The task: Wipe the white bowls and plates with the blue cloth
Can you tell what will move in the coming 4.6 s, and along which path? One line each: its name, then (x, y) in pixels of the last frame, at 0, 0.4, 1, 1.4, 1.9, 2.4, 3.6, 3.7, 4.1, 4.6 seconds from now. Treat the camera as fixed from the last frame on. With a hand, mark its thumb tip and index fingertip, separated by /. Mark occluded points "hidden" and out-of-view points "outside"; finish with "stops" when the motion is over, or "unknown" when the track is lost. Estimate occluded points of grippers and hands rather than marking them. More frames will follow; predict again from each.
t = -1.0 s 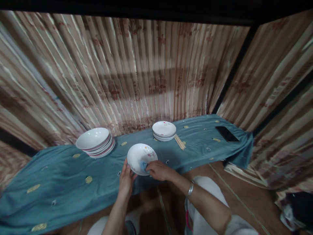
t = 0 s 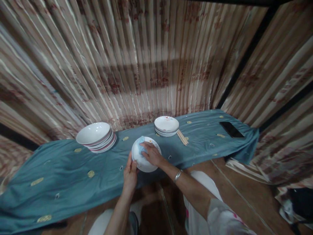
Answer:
blue cloth: (142, 147) (151, 151) (142, 163) (137, 159) (142, 140) (153, 145) (151, 161) (147, 164) (139, 152) (146, 145)
right hand: (142, 153)/(139, 146) (150, 155)/(149, 150) (142, 166)/(138, 166) (138, 161)/(132, 150) (142, 142)/(140, 135) (154, 143)/(153, 137) (151, 165)/(148, 161) (148, 166)/(144, 162) (138, 162)/(137, 150) (141, 155)/(145, 146)

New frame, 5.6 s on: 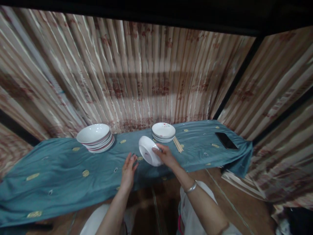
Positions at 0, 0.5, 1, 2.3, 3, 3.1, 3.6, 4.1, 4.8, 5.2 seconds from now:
white plate with flower pattern: (150, 151) (145, 159) (136, 159) (135, 159) (132, 160) (132, 160) (136, 157) (136, 159) (133, 160) (132, 160)
blue cloth: hidden hidden (153, 145) (142, 145) (139, 158) (137, 158) (128, 153) (138, 143) (146, 153) (145, 163)
left hand: (132, 157)/(131, 153) (127, 159)/(132, 154) (125, 158)/(129, 155) (130, 158)/(130, 152) (125, 159)/(124, 153) (125, 159)/(124, 154) (130, 160)/(129, 153) (132, 160)/(132, 153) (125, 160)/(125, 153) (124, 160)/(123, 154)
right hand: (152, 149)/(150, 150) (157, 143)/(153, 147) (153, 143)/(151, 143) (142, 148)/(142, 143) (136, 169)/(138, 155) (135, 172)/(136, 157) (127, 172)/(127, 154) (139, 150)/(138, 141) (145, 159)/(146, 153) (139, 173)/(146, 161)

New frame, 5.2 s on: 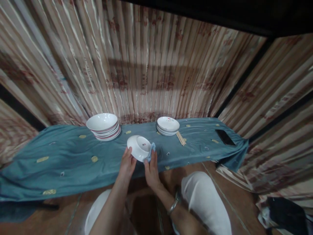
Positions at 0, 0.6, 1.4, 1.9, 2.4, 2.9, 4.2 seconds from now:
blue cloth: (151, 151) (134, 152) (138, 133) (150, 138) (151, 142) (154, 145) (132, 147)
left hand: (132, 147)/(131, 143) (133, 147)/(132, 145) (138, 145)/(137, 141) (138, 145)/(136, 140) (134, 144)/(132, 140) (132, 145)/(130, 141) (126, 141)/(133, 142)
right hand: (146, 160)/(152, 150) (136, 164)/(133, 151) (141, 130)/(136, 131) (150, 134)/(146, 135) (153, 137)/(148, 137) (153, 149)/(153, 143) (136, 157)/(129, 149)

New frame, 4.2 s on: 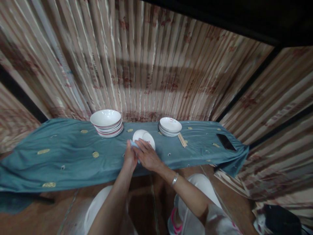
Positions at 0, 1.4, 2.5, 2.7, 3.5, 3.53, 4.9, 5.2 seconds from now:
blue cloth: (134, 145) (142, 130) (155, 143) (153, 147) (145, 141) (145, 141) (145, 155) (140, 146)
left hand: (129, 139)/(136, 140) (143, 142)/(143, 141) (140, 142)/(139, 141) stops
right hand: (138, 155)/(132, 147) (145, 130)/(140, 129) (154, 147)/(154, 141) (154, 151)/(153, 144) (147, 142)/(146, 135) (147, 141)/(146, 135) (146, 161)/(146, 148) (142, 152)/(138, 141)

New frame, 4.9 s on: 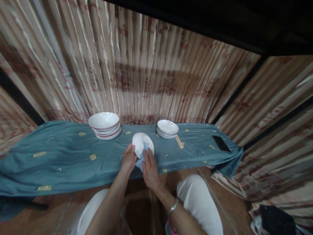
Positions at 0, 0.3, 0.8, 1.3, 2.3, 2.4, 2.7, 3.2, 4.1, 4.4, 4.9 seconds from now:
white plate with flower pattern: (143, 146) (144, 144) (144, 147) (144, 146) (151, 147) (155, 146) (155, 148) (157, 152) (164, 149) (171, 136) (172, 127)
blue cloth: (142, 157) (138, 148) (139, 134) (149, 141) (154, 159) (156, 160) (160, 160) (167, 166) (178, 158) (185, 145) (183, 134)
left hand: (137, 144)/(137, 143) (138, 144)/(137, 142) (139, 144)/(138, 142) (139, 143)/(138, 143) (149, 147)/(148, 145) (153, 151)/(154, 148) (158, 157)/(163, 153) (160, 167)/(166, 164) (164, 161)/(151, 145) (173, 148)/(156, 131) (173, 135)/(160, 123)
right hand: (144, 163)/(144, 150) (139, 154)/(136, 143) (141, 137)/(137, 132) (150, 138)/(147, 136) (156, 154)/(151, 153) (156, 154)/(151, 154) (159, 154)/(153, 154) (169, 156)/(165, 157) (176, 152)/(175, 158) (183, 140)/(182, 145) (181, 129)/(181, 135)

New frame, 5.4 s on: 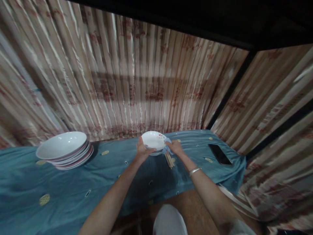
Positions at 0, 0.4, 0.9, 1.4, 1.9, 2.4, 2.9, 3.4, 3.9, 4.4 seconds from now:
blue cloth: (168, 144) (168, 144) (159, 177) (135, 197) (127, 200) (122, 206) (104, 198) (96, 162) (90, 150) (87, 149)
right hand: (165, 142)/(168, 148) (166, 143)/(168, 149) (160, 168)/(161, 176) (132, 188)/(132, 193) (128, 191)/(126, 195) (121, 197)/(121, 195) (99, 185)/(100, 187) (92, 154)/(93, 153) (83, 144)/(88, 146) (85, 142)/(85, 146)

